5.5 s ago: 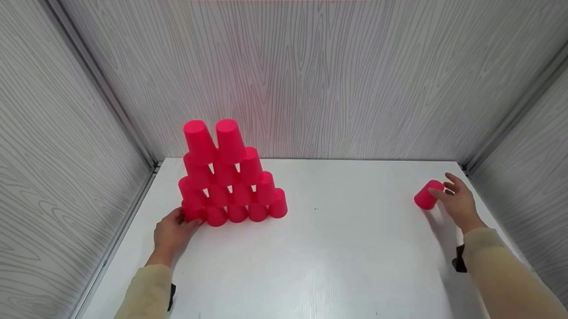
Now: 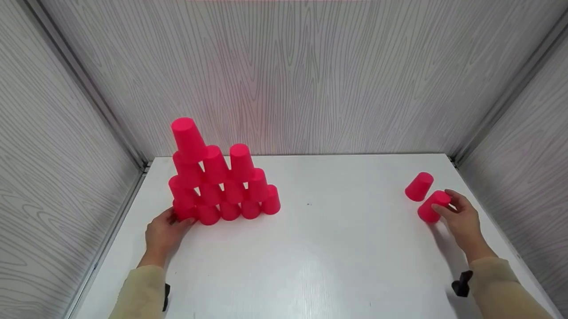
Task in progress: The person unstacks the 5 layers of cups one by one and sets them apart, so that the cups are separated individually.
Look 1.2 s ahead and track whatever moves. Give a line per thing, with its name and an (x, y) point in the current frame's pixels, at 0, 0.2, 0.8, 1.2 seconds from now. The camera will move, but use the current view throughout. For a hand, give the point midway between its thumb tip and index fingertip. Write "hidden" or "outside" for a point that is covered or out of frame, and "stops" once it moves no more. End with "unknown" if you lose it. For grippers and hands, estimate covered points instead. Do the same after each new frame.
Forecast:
right hand: (435, 192) (434, 192) (436, 190) (437, 161)

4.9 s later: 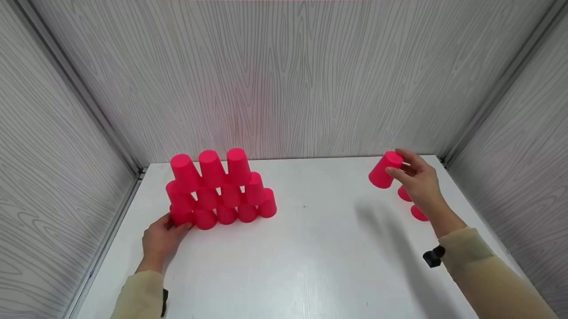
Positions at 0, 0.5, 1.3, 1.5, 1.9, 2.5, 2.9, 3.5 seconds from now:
red plastic cup: (385, 169) (426, 201) (438, 224) stops
right hand: (388, 155) (427, 186) (439, 211) (439, 211) (440, 210) (424, 171) (339, 150) (253, 143)

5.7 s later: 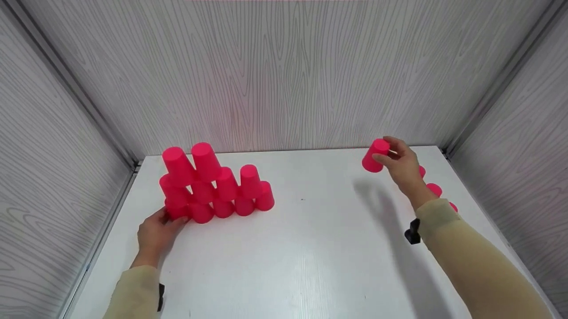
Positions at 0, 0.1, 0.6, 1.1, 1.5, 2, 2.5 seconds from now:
red plastic cup: (375, 155) (382, 160) (388, 175) stops
right hand: (375, 141) (382, 146) (389, 161) stops

